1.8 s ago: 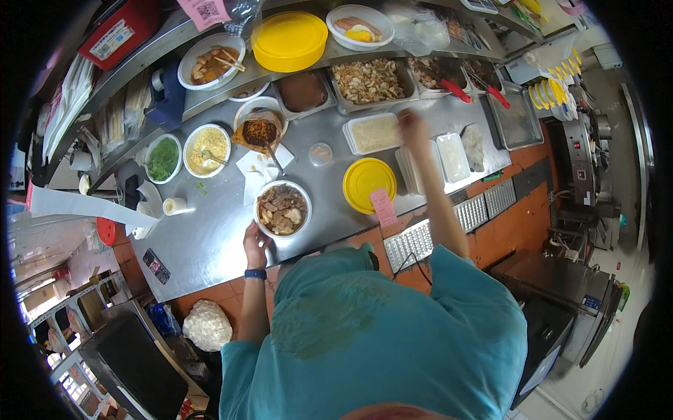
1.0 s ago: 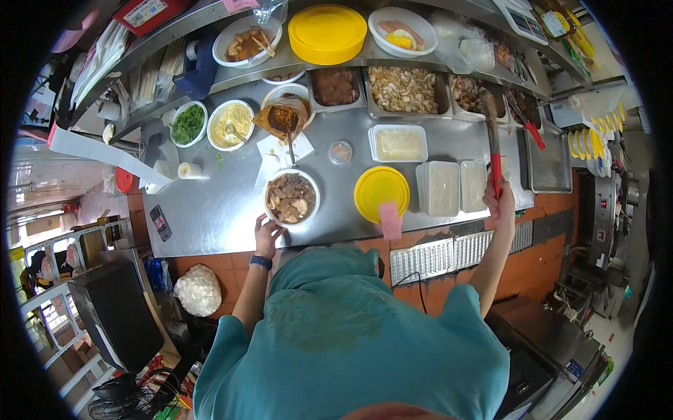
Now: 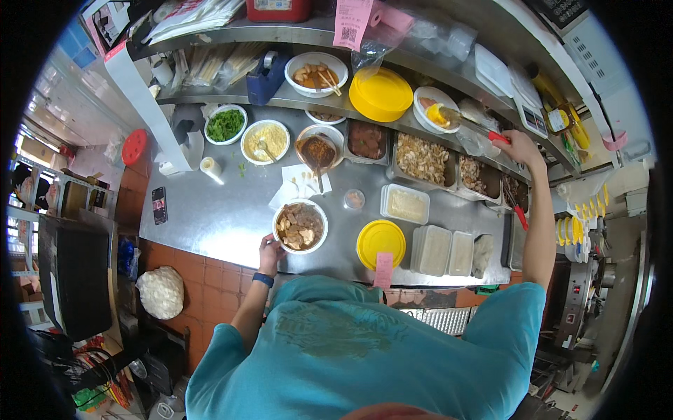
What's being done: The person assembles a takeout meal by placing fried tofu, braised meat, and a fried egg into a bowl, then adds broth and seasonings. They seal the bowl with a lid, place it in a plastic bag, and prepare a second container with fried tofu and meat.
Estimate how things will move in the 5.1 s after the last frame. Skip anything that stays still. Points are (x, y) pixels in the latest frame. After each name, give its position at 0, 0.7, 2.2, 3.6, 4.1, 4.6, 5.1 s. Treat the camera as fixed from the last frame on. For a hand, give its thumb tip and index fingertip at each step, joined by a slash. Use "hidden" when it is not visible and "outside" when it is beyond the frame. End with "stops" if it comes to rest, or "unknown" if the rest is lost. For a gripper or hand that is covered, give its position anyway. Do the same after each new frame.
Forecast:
red-handled metal tongs: (476, 128) (471, 153) (345, 127) (343, 119) (335, 121) stops
fried egg: (436, 114) (439, 109) (286, 220) stops
right hand: (493, 143)/(504, 144) (483, 157)/(480, 175) (354, 143)/(363, 139) (349, 130)/(359, 125) (340, 132)/(349, 124) (342, 135)/(352, 127) (342, 133)/(351, 130)

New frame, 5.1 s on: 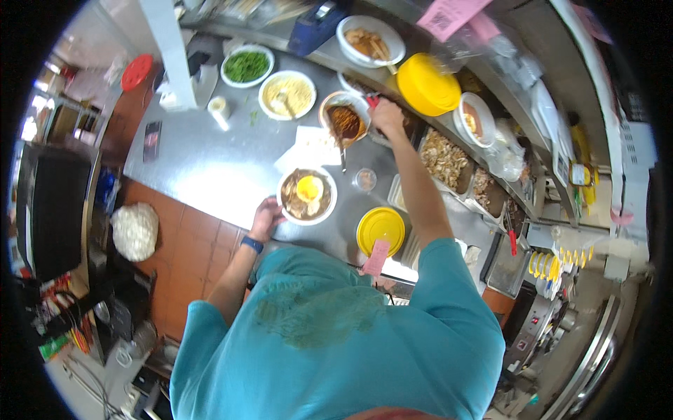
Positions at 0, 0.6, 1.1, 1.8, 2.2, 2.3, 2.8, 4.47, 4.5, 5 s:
white bowl of braised meat: (307, 194) (307, 192) (306, 192) (279, 198) (248, 168) (246, 162) (252, 149) stops
red-handled metal tongs: (367, 98) (391, 195) (333, 241) (446, 175) (442, 181) stops
small brown piece of fried tofu: hidden (379, 150) (294, 195) (260, 191) stops
metal garlic spoon: (286, 104) (286, 104) (286, 104) (286, 104) (286, 104) (288, 103) (301, 96) hidden hidden hidden
left hand: (278, 206)/(278, 200) (279, 203)/(280, 200) (289, 214)/(283, 211) (260, 216)/(247, 209) (229, 183)/(225, 180) (226, 177)/(224, 174) (231, 161)/(230, 156) stops
right hand: (372, 108)/(380, 108) (395, 226)/(394, 223) (351, 268)/(356, 254) (447, 188)/(456, 190) (300, 134)/(316, 133) (301, 121)/(317, 124) (308, 109)/(312, 106) (250, 74)/(252, 65) (249, 72)/(250, 63) (273, 75)/(275, 73)

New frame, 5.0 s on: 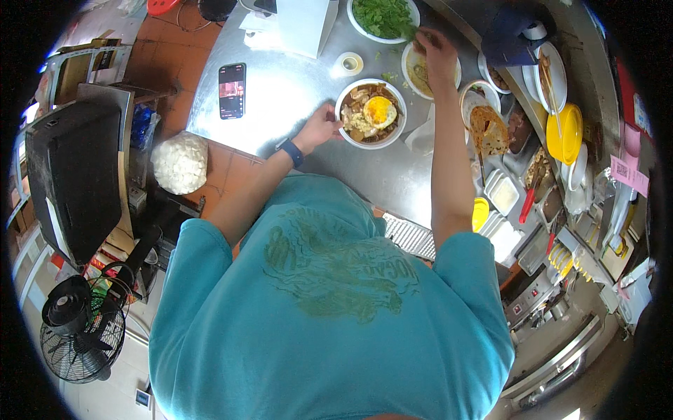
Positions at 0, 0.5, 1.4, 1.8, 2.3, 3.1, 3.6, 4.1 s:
white bowl of braised meat: (370, 113) (370, 117) (376, 124) (376, 131) (376, 138) (369, 138) (376, 141) (374, 148)
pinch of green cilantro: (411, 35) (381, 116) (383, 122) (383, 122) hidden hidden hidden hidden
round yellow lid: (567, 132) (567, 132) (564, 129) (498, 178) (372, 125) (368, 131) (377, 135) (374, 142)
left hand: (343, 123)/(340, 115) (342, 120)/(341, 115) (342, 130)/(340, 125) (343, 140)/(340, 132) (338, 111)/(341, 100) (366, 90)/(367, 91) (344, 133)/(342, 126) (352, 140)/(346, 135)
right hand: (418, 35)/(417, 32) (385, 128)/(395, 105) (559, 141)/(565, 134) (502, 203)/(512, 195) (401, 136)/(405, 131) (381, 92)/(386, 95) (371, 157)/(381, 147) (641, 206)/(639, 200)

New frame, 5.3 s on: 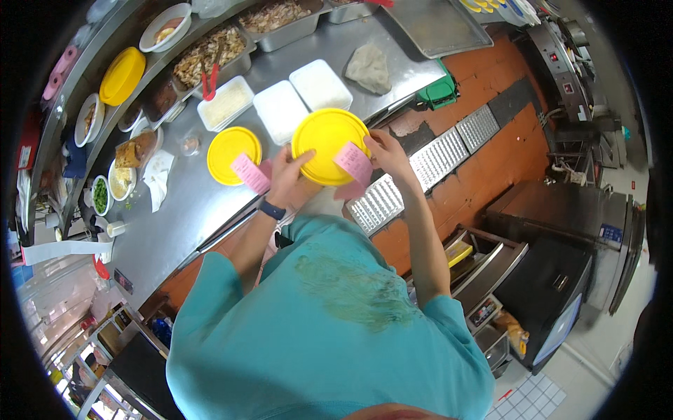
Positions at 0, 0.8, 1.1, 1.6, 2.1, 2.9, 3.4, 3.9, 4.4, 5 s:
white bowl of braised meat: (330, 150) (313, 86) (313, 86) (313, 86) (313, 86) (313, 86) (313, 86) (313, 86) (323, 83) hidden
round yellow lid: (331, 146) (313, 76) (313, 76) (313, 76) (313, 76) (313, 76) (313, 76) (313, 76) (322, 75) hidden
pink order ticket: (353, 165) (336, 94) (336, 94) (336, 94) (336, 94) (336, 94) (336, 94) (336, 94) (340, 91) hidden
takeout bowl with yellow lid: hidden hidden hidden hidden hidden (293, 101) (200, 220) (195, 217) stops
left hand: (310, 151)/(306, 147) (275, 14)/(256, 10) unknown

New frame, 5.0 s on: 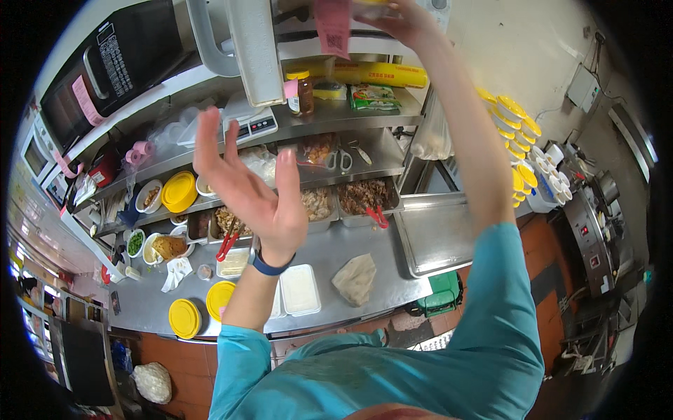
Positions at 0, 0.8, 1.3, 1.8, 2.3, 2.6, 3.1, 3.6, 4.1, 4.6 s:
takeout bowl with yellow lid: (185, 318) (185, 318) (185, 318) (186, 318) (180, 316) (168, 314) (159, 310) (168, 315) (172, 316) (176, 315)
pink order ticket: (291, 89) (291, 89) (346, 38) (195, 291) (115, 147) (131, 159) stops
left hand: (285, 152)/(217, 119) (286, 328)/(285, 322) (242, 367)/(241, 367) (199, 331)/(201, 332) (182, 325)/(182, 323) (165, 313)/(169, 314) (156, 315)/(160, 317) (164, 326)/(165, 325) (168, 331)/(170, 329) (136, 296)/(136, 298)
right hand: outside (432, 11)/(424, 17) (386, 6)/(379, 11) (202, 266)/(206, 269) (117, 127)/(128, 136) (126, 147)/(135, 144) (179, 298)/(185, 298) (191, 314)/(194, 318) (189, 330)/(191, 329) (186, 329)/(189, 328)

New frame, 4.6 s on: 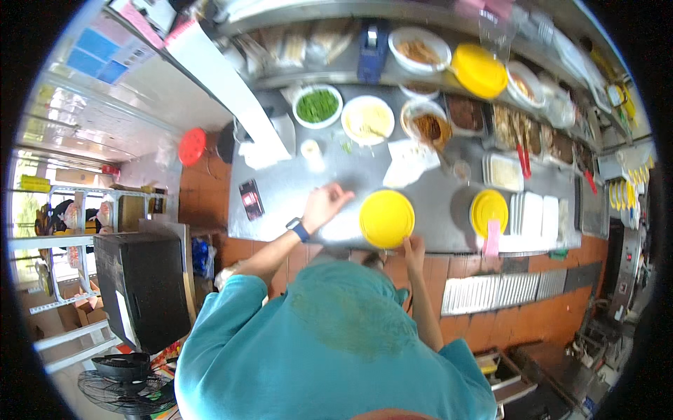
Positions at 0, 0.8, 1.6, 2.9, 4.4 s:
takeout bowl with yellow lid: (387, 218) (402, 216) (406, 211) (381, 224) (317, 197)
white plastic bag with red print: hidden outside (337, 221) (337, 203) (330, 202)
left hand: (348, 195)/(339, 197) outside (302, 215)/(303, 210) (329, 229)/(330, 228) (294, 188)/(302, 184)
right hand: (402, 239)/(403, 237) (418, 235)/(418, 235) (345, 220)/(344, 214) (403, 251)/(401, 244) (369, 169)/(374, 165)

